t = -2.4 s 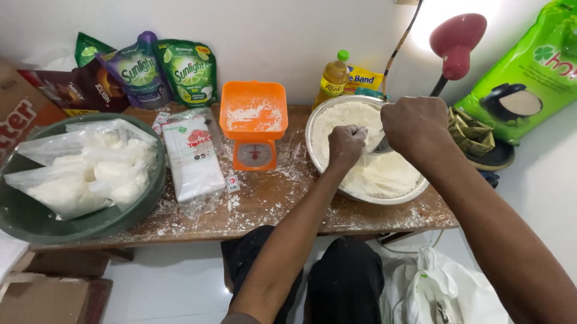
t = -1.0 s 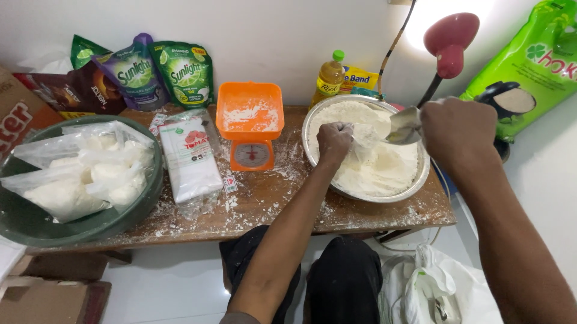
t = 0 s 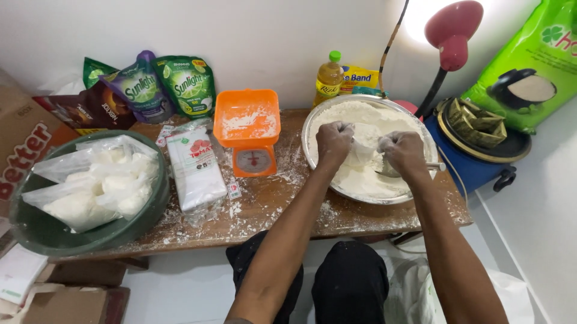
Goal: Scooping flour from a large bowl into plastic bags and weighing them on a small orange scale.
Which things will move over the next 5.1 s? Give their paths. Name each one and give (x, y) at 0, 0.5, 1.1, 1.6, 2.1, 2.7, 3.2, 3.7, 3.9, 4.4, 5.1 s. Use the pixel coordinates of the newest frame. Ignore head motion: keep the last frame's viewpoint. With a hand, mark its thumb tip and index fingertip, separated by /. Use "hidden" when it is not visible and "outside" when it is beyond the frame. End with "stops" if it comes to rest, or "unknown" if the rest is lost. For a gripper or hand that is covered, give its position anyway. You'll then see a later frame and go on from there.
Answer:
clear plastic bag of flour: (362, 149) (381, 137) (377, 139) (377, 138) (337, 109) (245, 89) (248, 105) (244, 110) (246, 105) (244, 110) (245, 115)
left hand: (352, 129)/(354, 130) (374, 119)/(375, 106) (369, 122)/(359, 122) (367, 121)/(370, 125) (329, 86)/(329, 87) (225, 54)/(227, 71) (229, 85)/(238, 92) (222, 84)/(228, 100) (221, 86)/(230, 103) (226, 88)/(228, 102) (231, 102)/(231, 106)
right hand: (379, 143)/(377, 147) (403, 131)/(399, 139) (391, 127)/(390, 126) (403, 124)/(402, 124) (363, 83)/(368, 87) (259, 62)/(265, 66) (259, 82)/(266, 85) (249, 86)/(259, 91) (256, 85)/(260, 89) (243, 87)/(256, 94) (243, 100)/(258, 105)

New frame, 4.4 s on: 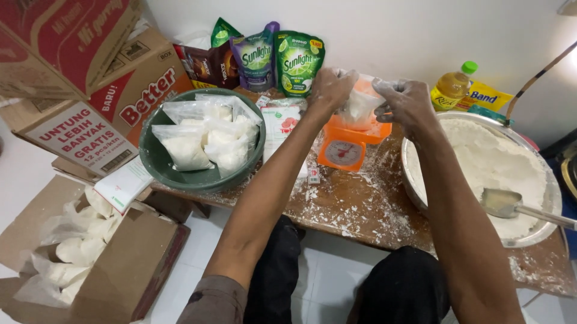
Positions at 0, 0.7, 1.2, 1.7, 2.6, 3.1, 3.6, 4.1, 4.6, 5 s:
clear plastic bag of flour: (361, 103) (360, 108) (361, 100) (360, 101) (366, 95) (365, 96) (366, 95) (366, 95) (365, 97) (383, 85)
left hand: (353, 77)/(348, 91) (354, 92)/(348, 96) (351, 79)/(357, 83) (350, 76)/(351, 84) (360, 68)/(355, 85) (353, 64)/(350, 77) (312, 53)/(321, 66) (330, 64)/(327, 73) (363, 77)/(357, 82) (372, 62)/(367, 68)
right hand: (374, 80)/(379, 90) (369, 93)/(377, 101) (380, 87)/(385, 76) (378, 76)/(384, 76) (388, 66)/(389, 75) (401, 70)/(392, 82) (436, 96)/(425, 100) (428, 117)/(417, 126) (385, 79)/(380, 93) (410, 69)/(399, 82)

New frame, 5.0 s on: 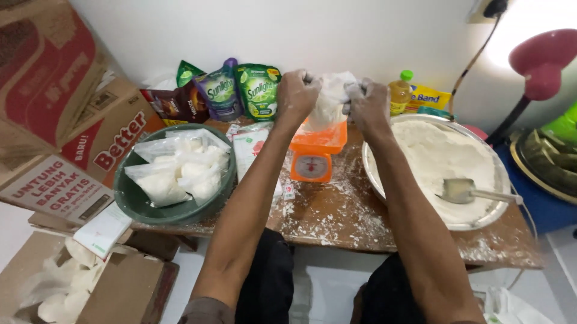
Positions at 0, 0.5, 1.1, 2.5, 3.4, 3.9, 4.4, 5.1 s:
clear plastic bag of flour: (330, 102) (400, 163) (419, 164) (411, 156) (412, 156) (413, 155) (414, 155) (418, 154)
metal flour scoop: (470, 192) (470, 192) (470, 192) (458, 188) (449, 179) (436, 175) (481, 179) (461, 169)
left hand: (317, 83)/(315, 89) (392, 149)/(384, 144) (419, 138)/(411, 150) (410, 133)/(405, 144) (409, 134)/(403, 145) (408, 135)/(404, 147) (416, 134)/(411, 141) (424, 139)/(422, 143)
right hand: (349, 85)/(343, 97) (420, 140)/(418, 152) (434, 149)/(433, 149) (487, 196)/(480, 205) (468, 197)/(463, 186) (451, 190)/(450, 186) (496, 194)/(499, 185) (486, 181)/(486, 193)

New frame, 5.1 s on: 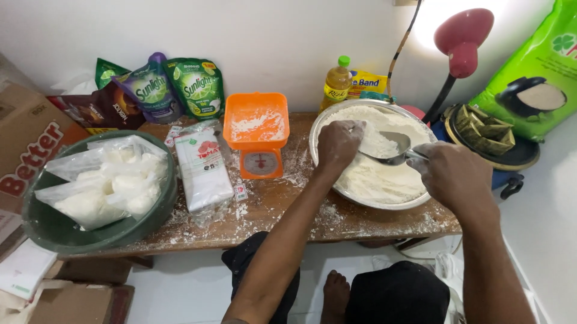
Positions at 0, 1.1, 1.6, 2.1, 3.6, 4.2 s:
clear plastic bag of flour: (359, 140) (358, 137) (357, 139) (355, 144) (396, 134) (389, 140)
metal flour scoop: (398, 150) (387, 116) (413, 166) (402, 172) stops
left hand: (362, 124)/(362, 128) (352, 119)/(344, 139) (352, 116)/(341, 135) (347, 118)/(349, 132) (384, 132)/(386, 125) (391, 109)/(389, 116)
right hand: (419, 160)/(421, 172) (419, 96)/(424, 112) (426, 168)/(433, 172) (379, 136)/(373, 149) (421, 114)/(418, 120) (423, 124)/(424, 131)

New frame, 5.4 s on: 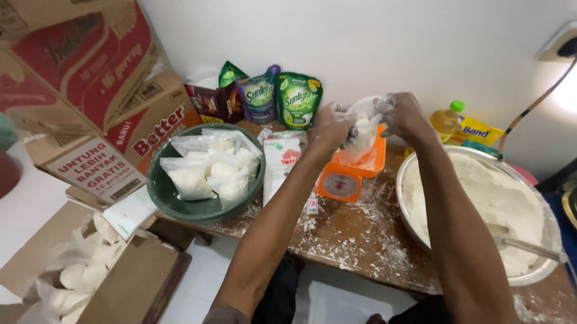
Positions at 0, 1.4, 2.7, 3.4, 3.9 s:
left hand: (350, 117)/(350, 117) (356, 117)/(347, 117) (337, 106)/(337, 118) (305, 113)/(312, 123) (276, 130)/(285, 140)
right hand: (383, 110)/(381, 110) (374, 95)/(371, 124) (387, 120)/(379, 128) (417, 144)/(404, 147) (443, 203)/(436, 196)

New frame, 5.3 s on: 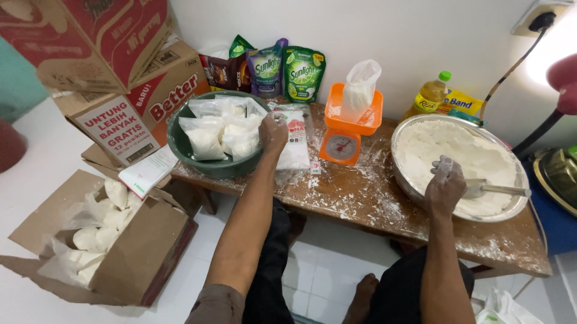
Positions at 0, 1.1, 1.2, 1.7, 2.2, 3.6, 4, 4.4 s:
clear plastic bag of flour: (360, 90) (360, 90) (363, 88) (361, 89) (376, 88) (370, 166) (366, 173) (362, 170)
left hand: (280, 119)/(281, 117) (362, 68)/(350, 68) (364, 76)/(350, 76) (355, 68)/(354, 79) (371, 51)/(367, 53) (364, 146)/(364, 151) (359, 153)/(358, 149) (360, 148)/(362, 150)
right hand: (449, 160)/(441, 159) (393, 74)/(391, 93) (385, 69)/(388, 86) (382, 72)/(377, 83) (400, 66)/(401, 67) (389, 155)/(388, 156) (389, 158)/(391, 152) (384, 158)/(385, 154)

